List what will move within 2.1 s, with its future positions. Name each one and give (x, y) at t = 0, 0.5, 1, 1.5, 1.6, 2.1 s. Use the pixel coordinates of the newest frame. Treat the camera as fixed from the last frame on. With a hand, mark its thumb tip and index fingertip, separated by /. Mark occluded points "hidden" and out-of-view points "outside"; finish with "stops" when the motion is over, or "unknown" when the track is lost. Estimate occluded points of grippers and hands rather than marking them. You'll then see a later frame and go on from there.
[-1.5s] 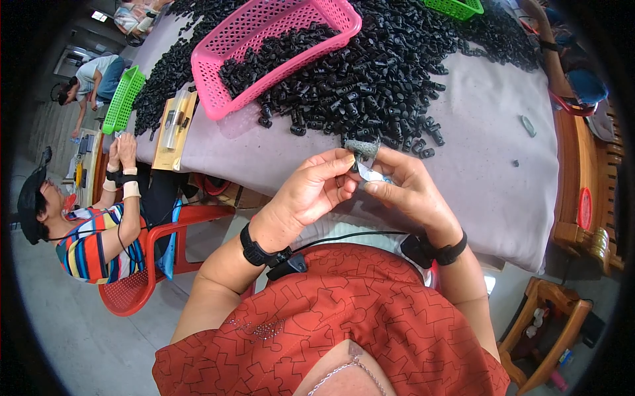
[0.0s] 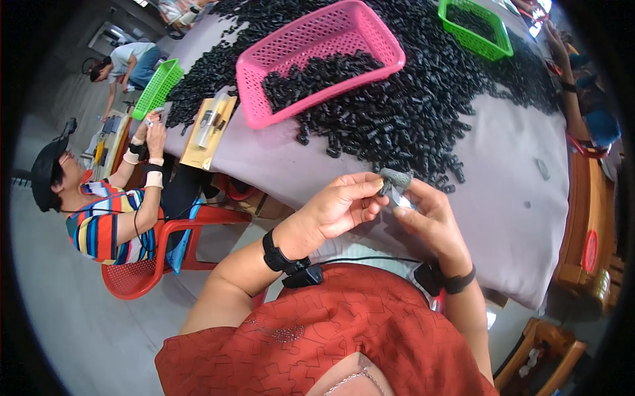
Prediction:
small black plastic part: (333, 152) (333, 152) (331, 154) (365, 170) (377, 178) (383, 184)
left hand: (371, 178)/(380, 180) (294, 101)/(309, 90) (330, 158)/(331, 148) (358, 167)/(365, 169) (368, 172)/(376, 175) (374, 176)/(384, 184)
right hand: (398, 209)/(389, 184) (399, 201)/(395, 195) (395, 204)/(395, 202) (393, 207)/(389, 180) stops

